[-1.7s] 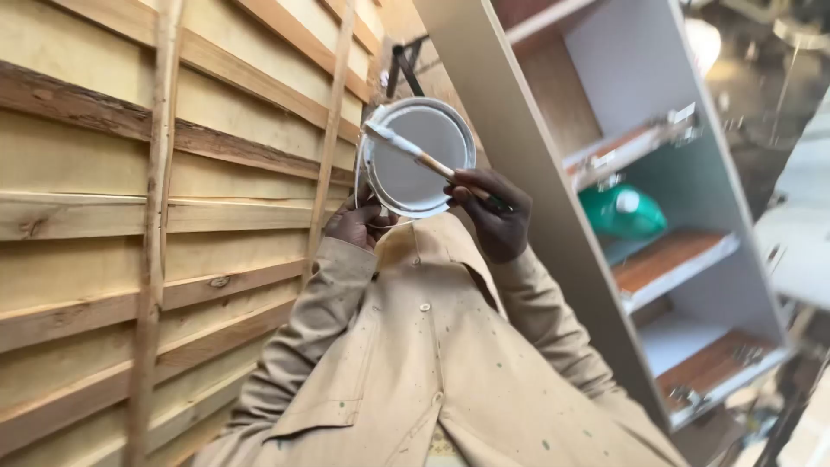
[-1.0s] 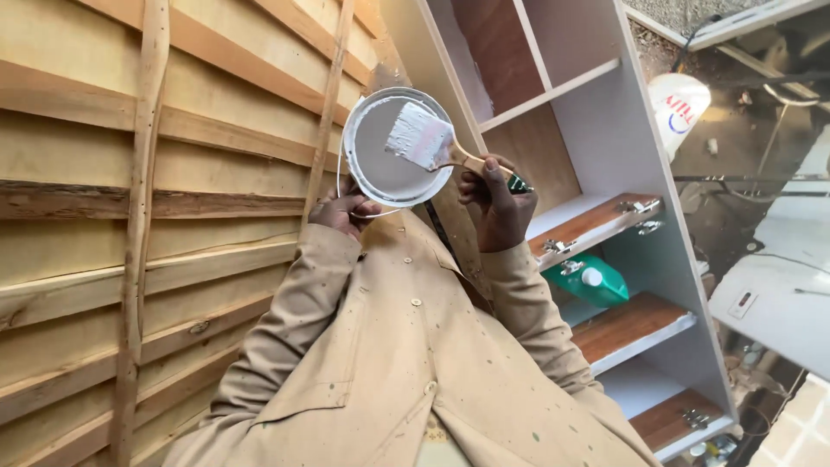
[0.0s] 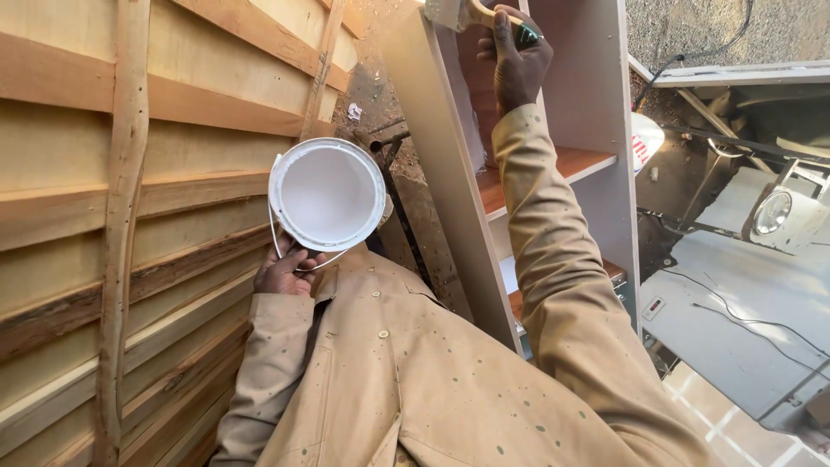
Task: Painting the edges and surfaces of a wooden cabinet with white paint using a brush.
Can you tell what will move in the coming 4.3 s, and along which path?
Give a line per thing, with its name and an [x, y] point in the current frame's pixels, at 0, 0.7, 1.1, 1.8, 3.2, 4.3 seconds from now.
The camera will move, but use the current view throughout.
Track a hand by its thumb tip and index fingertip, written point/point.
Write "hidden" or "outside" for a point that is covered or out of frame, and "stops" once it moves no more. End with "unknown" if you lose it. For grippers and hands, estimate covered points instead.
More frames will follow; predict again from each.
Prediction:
open can of white paint: [328, 193] [329, 170] [324, 178] [325, 187] [319, 191] [324, 187]
wooden paintbrush with green-tipped handle: [476, 12] [468, 29] [464, 38] [468, 60] [431, 2] [483, 124]
left hand: [308, 254]/[293, 228] [307, 230]/[296, 204] [302, 238]/[291, 213] [307, 249]/[294, 222] [301, 250]/[287, 231] [303, 249]/[292, 222]
right hand: [500, 14]/[495, 11] [484, 5]/[481, 25] [475, 20]/[473, 31] [475, 51]/[474, 54] [450, 4]/[471, 40] [483, 102]/[495, 131]

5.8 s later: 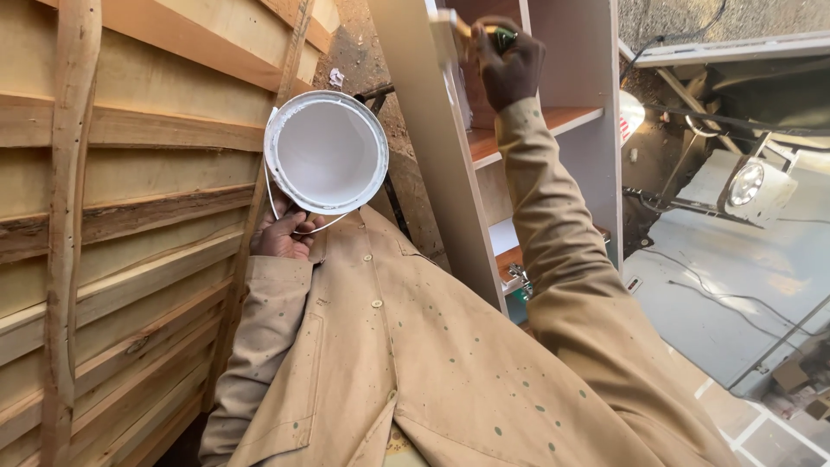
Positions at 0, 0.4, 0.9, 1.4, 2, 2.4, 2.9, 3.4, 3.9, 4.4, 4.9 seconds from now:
open can of white paint: [327, 152] [328, 156] [329, 161] [338, 163] [342, 166] [349, 164] [350, 169] [345, 165] [339, 154] [349, 152] [349, 171]
wooden paintbrush with green-tipped handle: [467, 32] [490, 109] [473, 68] [485, 51] [508, 67] [504, 82] [494, 89] [486, 78] [478, 53] [489, 68] [477, 80]
left hand: [305, 217]/[292, 191] [308, 219]/[297, 205] [307, 225]/[296, 197] [314, 225]/[299, 200] [318, 228]/[302, 201] [322, 226]/[306, 210] [322, 229]/[310, 203] [317, 229]/[305, 207] [315, 217]/[303, 195] [321, 214]/[308, 191] [321, 233]/[308, 208]
right hand: [475, 27]/[471, 31] [495, 84]/[507, 108] [485, 67]/[482, 68] [495, 44]/[490, 76] [520, 67]/[517, 69] [511, 89]/[514, 82] [498, 93]/[501, 89] [483, 67]/[489, 88] [485, 43]/[480, 54] [491, 54]/[496, 83] [470, 64]/[478, 78]

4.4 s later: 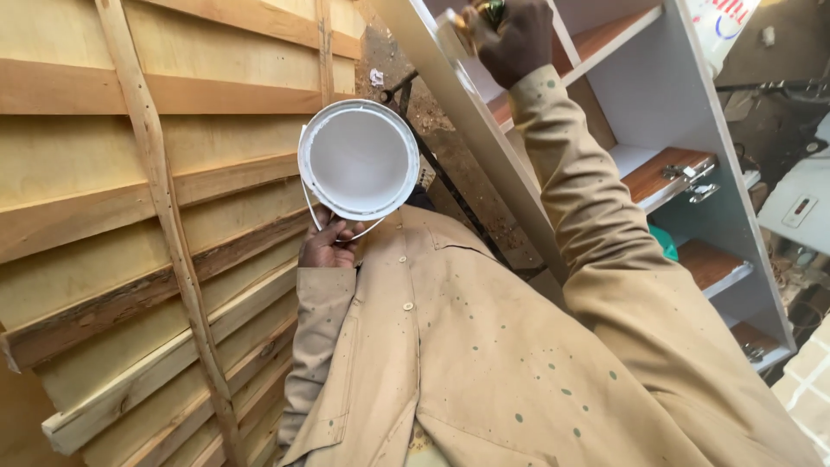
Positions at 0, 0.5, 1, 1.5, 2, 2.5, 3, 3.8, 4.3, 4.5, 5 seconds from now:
open can of white paint: [359, 160] [367, 177] [361, 188] [376, 178] [384, 176] [383, 177] [389, 177] [421, 173] [432, 168] [429, 166] [399, 173]
wooden paintbrush with green-tipped handle: [466, 26] [466, 41] [461, 36] [475, 59] [516, 116] [507, 122] [488, 87] [426, 190] [465, 185] [520, 173] [527, 111]
left hand: [349, 224]/[333, 206] [356, 240]/[342, 220] [353, 250]/[340, 226] [362, 245]/[349, 218] [368, 240]/[357, 217] [370, 242]/[356, 220] [375, 243]/[362, 214] [400, 235]/[385, 208] [405, 230]/[390, 204] [405, 226]/[390, 199] [381, 238]/[368, 207]
right hand: [464, 10]/[479, 39] [453, 27]/[466, 38] [465, 28]/[494, 66] [480, 44]/[516, 64] [514, 95]/[532, 118] [509, 118]/[512, 120] [518, 81]/[518, 88] [435, 184]/[437, 178] [501, 184]/[491, 182] [568, 171]/[553, 168] [552, 113]/[548, 106]

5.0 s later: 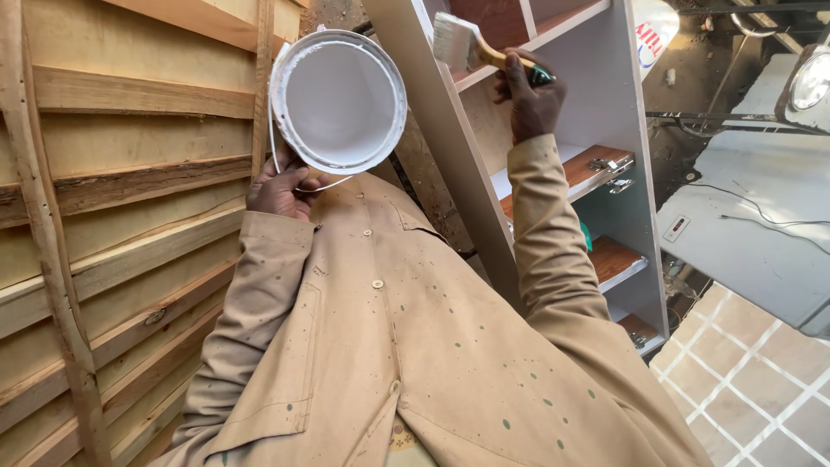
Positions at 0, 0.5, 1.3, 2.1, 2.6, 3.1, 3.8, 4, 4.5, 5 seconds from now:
open can of white paint: [338, 102] [321, 99] [316, 95] [323, 92] [345, 110] [354, 117] [339, 107] [350, 113] [370, 142] [385, 162]
wooden paintbrush with green-tipped handle: [485, 53] [476, 41] [452, 16] [489, 109] [482, 75] [472, 82] [501, 121] [492, 113] [499, 150] [506, 117]
left hand: [309, 174]/[297, 138] [295, 175]/[280, 139] [292, 170]/[277, 137] [296, 166]/[282, 141] [315, 184]/[298, 148] [316, 183]/[311, 150] [296, 169]/[291, 144] [307, 174]/[291, 159] [331, 204]/[326, 169] [349, 221]/[342, 185]
right hand: [510, 58]/[506, 53] [488, 39]/[487, 38] [459, 13]/[461, 13] [498, 105]/[500, 109] [489, 78]/[489, 77] [477, 79]/[482, 88] [514, 124]/[515, 124] [499, 123]/[502, 118] [503, 154]/[504, 150] [517, 122]/[518, 117]

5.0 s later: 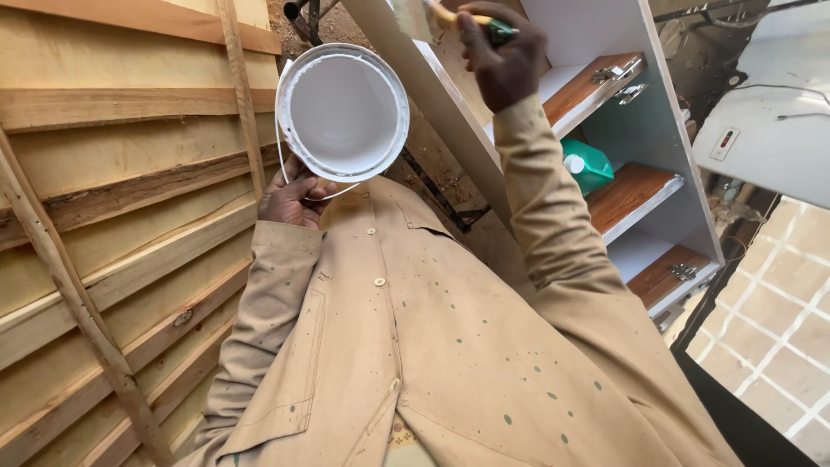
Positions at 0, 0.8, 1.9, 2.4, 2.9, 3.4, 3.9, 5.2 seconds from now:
open can of white paint: [342, 113] [375, 119] [386, 129] [392, 119] [326, 115] [306, 127] [316, 129] [317, 119]
wooden paintbrush with green-tipped handle: [445, 17] [385, 127] [429, 145] [483, 131] [489, 75] [474, 70] [460, 62] [499, 110]
left hand: [317, 184]/[305, 148] [348, 181]/[333, 154] [351, 187]/[340, 159] [358, 177]/[346, 149] [309, 189]/[289, 162] [297, 201]/[276, 174] [304, 203]/[288, 176] [305, 195]/[284, 176]
right hand: [457, 19]/[459, 15] [397, 117]/[399, 113] [454, 167]/[457, 148] [528, 135]/[512, 132] [507, 86]/[504, 77] [485, 79]/[487, 70] [457, 52]/[463, 58] [506, 110]/[511, 106]

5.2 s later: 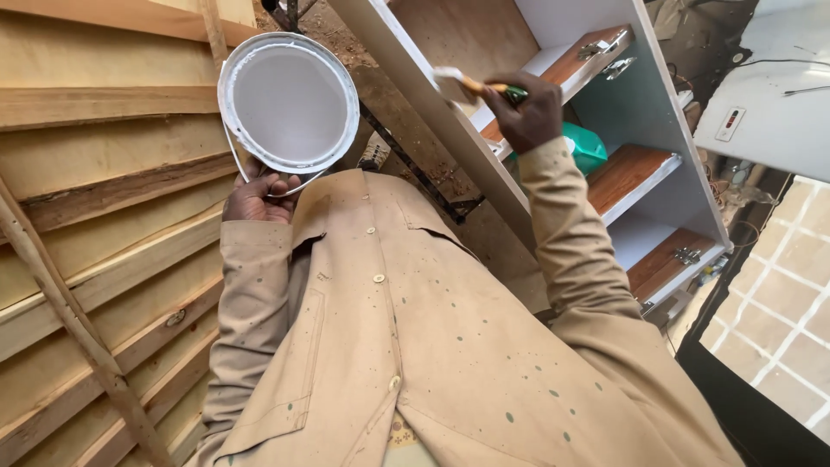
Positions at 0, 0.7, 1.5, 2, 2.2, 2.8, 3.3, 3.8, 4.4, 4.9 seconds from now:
open can of white paint: [289, 102] [315, 118] [321, 136] [310, 132] [313, 134] [331, 156] [367, 182] [393, 211] [390, 205] [395, 202]
wooden paintbrush with green-tipped handle: [473, 87] [501, 140] [514, 160] [473, 116] [507, 164] [514, 172] [533, 191] [553, 214] [536, 205] [505, 166]
left hand: [278, 181]/[258, 162] [303, 196]/[284, 175] [303, 199]/[290, 175] [289, 203]/[274, 176] [289, 206]/[279, 172] [303, 220]/[295, 187] [345, 245]/[336, 219] [379, 274]/[366, 251] [371, 266]/[363, 237] [370, 261]/[362, 226]
right hand: [481, 87]/[486, 83] [509, 139]/[512, 132] [525, 160]/[526, 155] [481, 121]/[485, 116] [517, 164]/[520, 159] [526, 180]/[527, 173] [541, 194]/[544, 190] [561, 209]/[562, 208] [542, 206]/[546, 202] [521, 165]/[517, 161]

